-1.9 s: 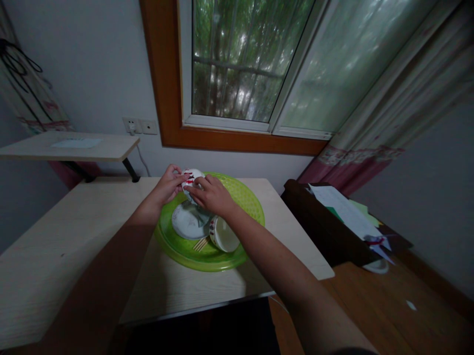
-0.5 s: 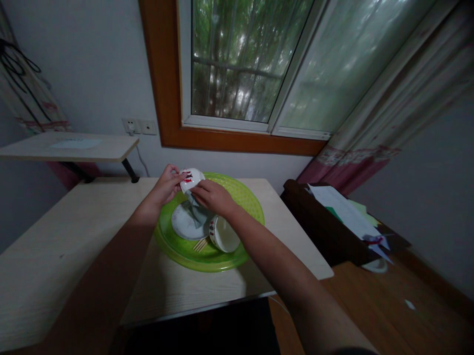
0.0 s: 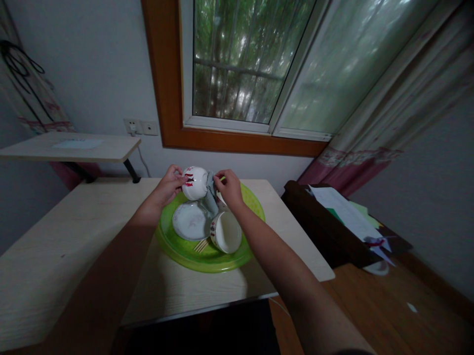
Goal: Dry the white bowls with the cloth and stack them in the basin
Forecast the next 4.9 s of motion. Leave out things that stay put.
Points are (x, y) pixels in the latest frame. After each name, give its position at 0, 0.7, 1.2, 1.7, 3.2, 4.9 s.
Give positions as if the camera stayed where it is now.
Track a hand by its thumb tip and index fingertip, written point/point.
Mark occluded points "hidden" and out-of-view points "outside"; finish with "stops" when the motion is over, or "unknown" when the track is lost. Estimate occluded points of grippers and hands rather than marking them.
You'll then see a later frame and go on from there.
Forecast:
white bowl with red and black pattern: (194, 183) (193, 183) (196, 191) (199, 195) (196, 207) (192, 211)
white bowl with pink flowers: (221, 201) (221, 201) (221, 201) (218, 204) (223, 187) hidden
grey-green cloth: (210, 196) (217, 183) (229, 185) (222, 206) (225, 194) (211, 180)
left hand: (190, 179)/(180, 173) (190, 177)/(180, 174) (198, 190)/(193, 185) (199, 197)/(199, 192) (204, 217)/(208, 215) unknown
right hand: (215, 177)/(215, 178) (226, 171)/(223, 169) (245, 172)/(238, 167) (209, 198)/(217, 202) (214, 183)/(218, 189) (217, 178)/(213, 166)

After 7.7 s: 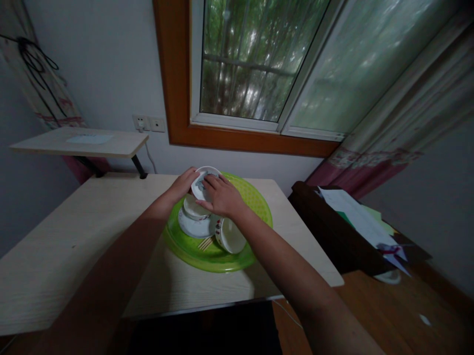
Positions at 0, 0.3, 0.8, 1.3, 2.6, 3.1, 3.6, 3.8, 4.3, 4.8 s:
left hand: (200, 174)/(202, 175) (195, 170)/(197, 170) (196, 170)/(197, 171) (199, 173)/(199, 172) (196, 171)/(198, 167) stops
right hand: (197, 203)/(202, 182) (197, 200)/(207, 191) (195, 208)/(193, 190) (199, 202)/(207, 186) (201, 201)/(207, 194) (196, 203)/(192, 186) (202, 196)/(206, 191) (203, 194)/(208, 185) (195, 202)/(194, 189) (197, 204)/(197, 192)

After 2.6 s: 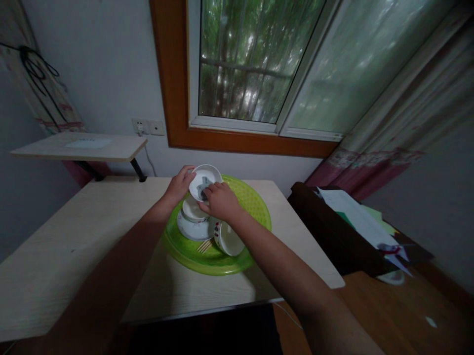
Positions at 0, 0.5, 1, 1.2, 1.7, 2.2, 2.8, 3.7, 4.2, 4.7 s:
right hand: (200, 203)/(207, 196) (195, 206)/(191, 189) (201, 198)/(205, 194) (202, 197)/(207, 187) (195, 205)/(193, 191) (196, 206)/(197, 194) (198, 205)/(203, 193) (205, 201)/(202, 190) (209, 192)/(206, 187) (205, 196)/(201, 192)

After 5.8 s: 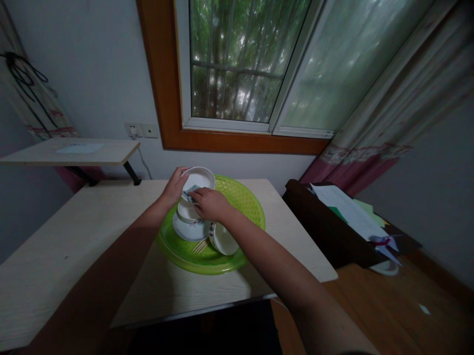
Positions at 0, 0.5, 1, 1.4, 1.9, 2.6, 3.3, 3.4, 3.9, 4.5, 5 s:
grey-green cloth: (192, 191) (197, 182) (195, 190) (191, 186) (200, 180) (192, 187) (197, 187) (198, 186) (189, 188) (204, 180) (191, 191)
right hand: (197, 205)/(190, 195) (186, 208)/(189, 184) (198, 201)/(199, 197) (193, 208)/(186, 192) (197, 204)/(199, 180) (196, 203)/(186, 191) (196, 201)/(195, 200) (197, 198)/(197, 197) (192, 209)/(183, 189) (203, 195)/(200, 185) (193, 207)/(188, 190)

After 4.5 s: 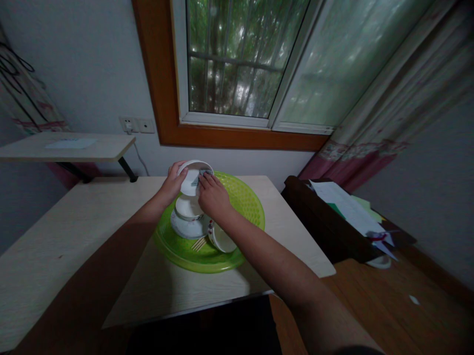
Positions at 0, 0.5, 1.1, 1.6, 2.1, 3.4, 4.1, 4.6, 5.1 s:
grey-green cloth: (202, 177) (189, 188) (200, 181) (195, 185) (189, 185) (192, 184) (197, 184) (187, 195) (189, 193)
right hand: (201, 192)/(199, 182) (191, 204)/(186, 187) (197, 199)/(194, 190) (198, 197)/(193, 189) (191, 209)/(184, 189) (192, 198)/(185, 191) (199, 193)/(198, 188) (194, 206)/(186, 192) (191, 203)/(191, 194)

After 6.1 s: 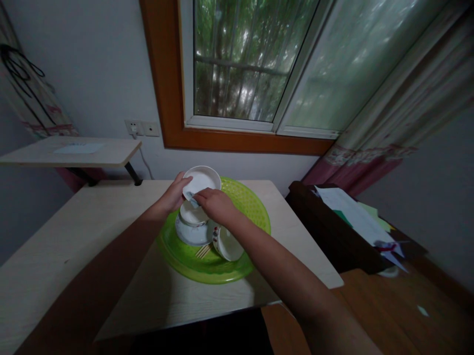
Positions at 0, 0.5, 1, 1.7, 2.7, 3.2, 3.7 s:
white bowl with pink flowers: (201, 183) (195, 187) (199, 194) (208, 184) (204, 186) stops
grey-green cloth: (193, 198) (204, 192) (210, 190) (197, 196) (193, 200) (208, 192) (194, 202)
left hand: (194, 178)/(193, 175) (195, 181)/(194, 171) (201, 183)/(196, 180) (201, 177)/(202, 169) (197, 175)/(200, 171) stops
right hand: (200, 204)/(196, 199) (204, 202)/(204, 201) (213, 201)/(212, 200) (197, 201)/(192, 194) (198, 206)/(193, 201) (209, 200)/(207, 198) (200, 210)/(192, 202)

